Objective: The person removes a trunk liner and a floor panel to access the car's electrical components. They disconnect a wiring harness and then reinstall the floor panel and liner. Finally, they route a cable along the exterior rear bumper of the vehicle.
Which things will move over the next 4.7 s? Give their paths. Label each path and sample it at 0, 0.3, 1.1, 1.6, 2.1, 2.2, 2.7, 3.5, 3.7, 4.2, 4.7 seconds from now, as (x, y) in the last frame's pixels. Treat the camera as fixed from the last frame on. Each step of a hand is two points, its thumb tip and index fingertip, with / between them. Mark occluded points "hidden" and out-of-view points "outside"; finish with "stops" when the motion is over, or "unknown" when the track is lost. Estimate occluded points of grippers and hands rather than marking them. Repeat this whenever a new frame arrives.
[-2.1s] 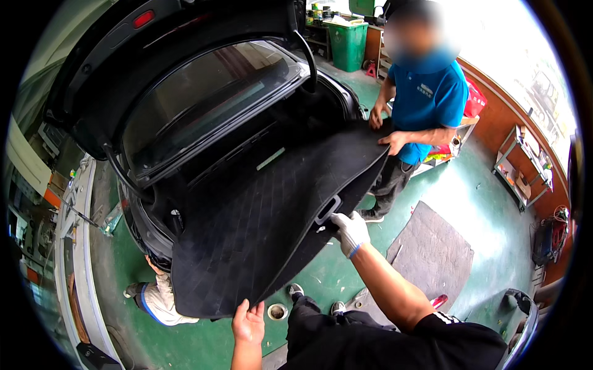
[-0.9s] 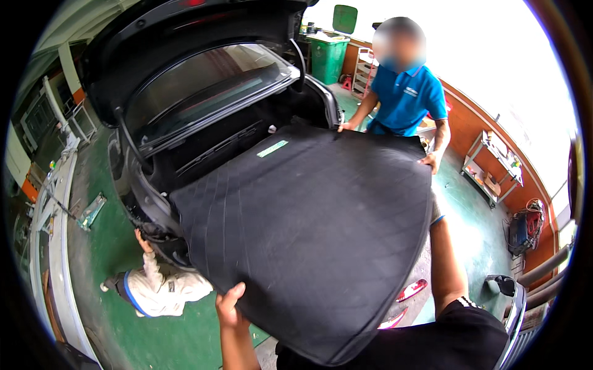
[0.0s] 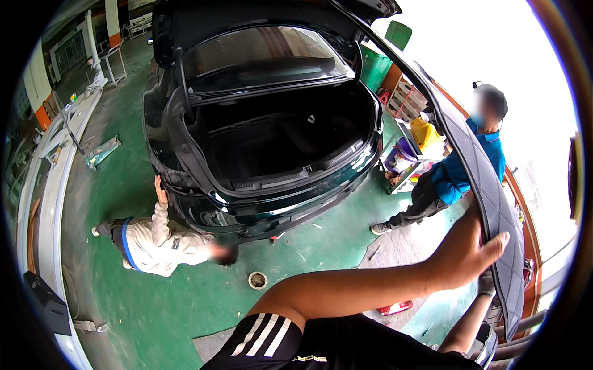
black quilted trunk mat and floor board: (468, 157) (441, 126) hidden hidden (390, 92) stops
left hand: (503, 235)/(500, 216) (466, 157)/(463, 149) (294, 216)/(293, 218) (281, 178)/(276, 179) (277, 181)/(275, 180) (276, 182)/(274, 180) (274, 184)/(271, 184) (273, 185)/(270, 185) (275, 182)/(272, 183) (278, 178)/(276, 178) (279, 177)/(276, 177)
right hand: (496, 259)/(488, 254) (415, 298)/(416, 296) (378, 229)/(377, 233) (339, 157)/(337, 161) (304, 138)/(308, 134) (298, 140)/(305, 136) (300, 131)/(302, 133) (293, 138)/(296, 129) (303, 141)/(303, 137) (310, 159)/(306, 154) (309, 156)/(308, 150)

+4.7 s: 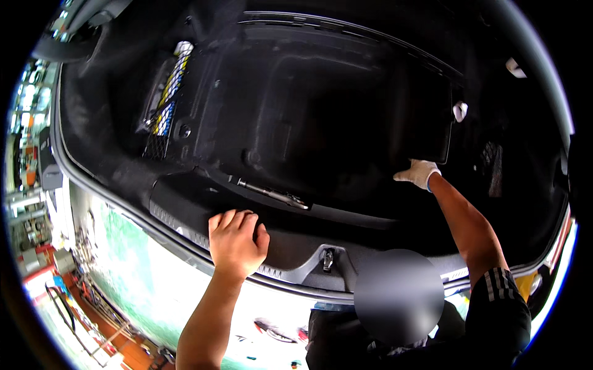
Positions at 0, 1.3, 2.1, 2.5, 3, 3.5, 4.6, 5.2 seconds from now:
dark gray molded felt trunk liner: (320, 125) (340, 144) (347, 175) (347, 160) (364, 143) (348, 124) (329, 95) (361, 18)
left hand: (259, 225)/(255, 219) (250, 226)/(247, 219) (257, 227)/(254, 217) (246, 226)/(243, 220) (323, 223)/(318, 205) (397, 231)/(381, 213) (403, 223)/(403, 203) (398, 234)/(401, 219)
right hand: (394, 178)/(407, 156) (394, 175)/(404, 161) (463, 160)/(472, 159) (453, 159)/(453, 170) (459, 155)/(452, 159) (447, 148)/(444, 154) (429, 81)/(429, 90) (425, 85)/(419, 85)

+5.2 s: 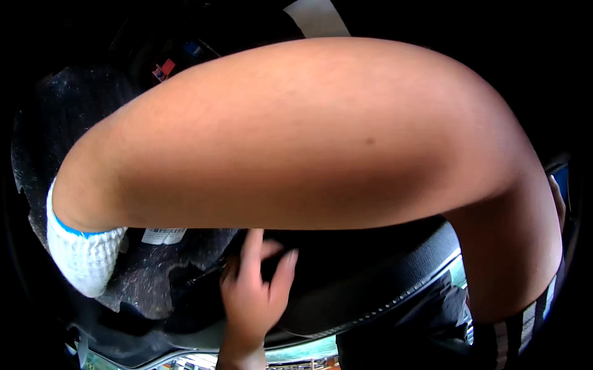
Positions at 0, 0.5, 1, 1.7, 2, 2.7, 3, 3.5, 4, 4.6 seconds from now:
dark gray molded felt trunk liner: (79, 116) (150, 228) (162, 196) (161, 167) (146, 169) (132, 127) (161, 184) stops
gray foam-wrapped connector: hidden hidden (315, 135) (315, 135) (315, 135) (343, 151) (347, 150) (358, 153) (359, 154) (347, 136)
left hand: (290, 258)/(278, 234) (183, 320)/(179, 311) (175, 305)/(167, 306) (168, 270)/(155, 256) (212, 180)/(204, 172) (341, 141)/(346, 141) (340, 144)/(348, 140) (335, 172)/(344, 155) (339, 167)/(345, 161) (341, 160)/(350, 155)
right hand: (81, 151)/(97, 130) (113, 156)/(128, 142) (185, 100)/(194, 100) (346, 0)/outside (326, 38)/(304, 31) (327, 144)/(325, 141) (255, 241)/(259, 232) (352, 133)/(354, 133) (352, 133)/(359, 127) (354, 120)/(346, 108)

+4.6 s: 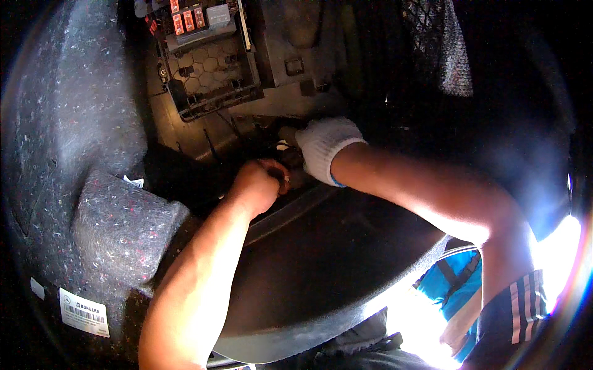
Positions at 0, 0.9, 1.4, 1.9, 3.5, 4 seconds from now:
gray foam-wrapped connector: (293, 161) (278, 161) (288, 164) (290, 165) (293, 157) (288, 160)
left hand: (278, 180)/(287, 179) (281, 189)/(280, 166) (288, 191)/(284, 169) (289, 194)/(284, 173) (283, 191)/(281, 164) (282, 184)/(285, 176)
right hand: (310, 154)/(302, 136) (282, 170)/(268, 156) (289, 175)/(279, 168) (293, 177)/(282, 171) (294, 178)/(277, 168) (289, 177)/(277, 166)

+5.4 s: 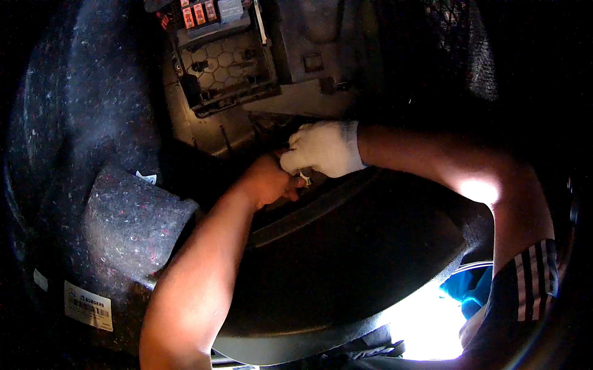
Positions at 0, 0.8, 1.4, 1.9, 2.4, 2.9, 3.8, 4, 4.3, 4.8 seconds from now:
left hand: (301, 182)/(303, 164) (308, 195)/(303, 164) (305, 192)/(307, 171) (307, 197)/(309, 175) (309, 198)/(309, 180) (297, 199)/(300, 173) (288, 189)/(286, 183) (291, 190)/(293, 190) (297, 188)/(301, 191) (304, 190)/(306, 191)
right hand: (310, 170)/(298, 168) (306, 177)/(292, 162) (307, 179)/(299, 172) (311, 181)/(303, 173) (308, 180)/(301, 177) (298, 183)/(293, 167) (301, 184)/(301, 167) (304, 185)/(301, 169) (310, 183)/(309, 167) (313, 182)/(315, 170)

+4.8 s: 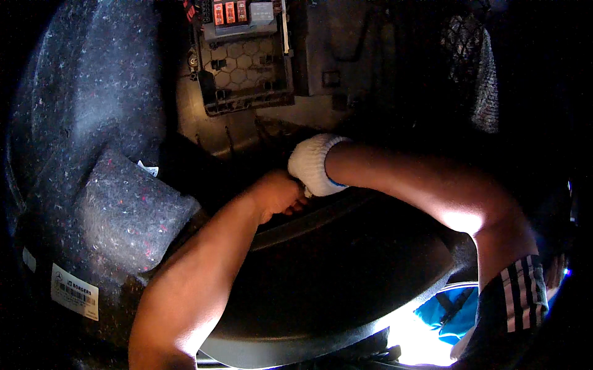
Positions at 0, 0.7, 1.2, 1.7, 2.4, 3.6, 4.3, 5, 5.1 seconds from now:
wiring harness with white plug: (307, 192) (303, 181) (296, 170) (303, 149) (303, 135) (316, 118) (326, 113) (317, 111) (320, 109)
gray foam-wrapped connector: (301, 174) (301, 165) (298, 154) (340, 132) stops
left hand: (305, 197)/(307, 198) (293, 184)/(294, 187) (297, 188)/(288, 179) (291, 163)/(291, 155) (277, 161)/(276, 159) (287, 170)/(279, 158) (291, 155)/(284, 141) (286, 149)/(277, 139) (283, 143)/(274, 135)
right hand: (315, 190)/(317, 178) (304, 176)/(302, 162) (298, 164)/(296, 149) (326, 190)/(334, 185) (280, 181)/(296, 187) (290, 196)/(302, 189) (288, 192)/(297, 178) (290, 189)/(301, 175) (290, 186)/(297, 169)

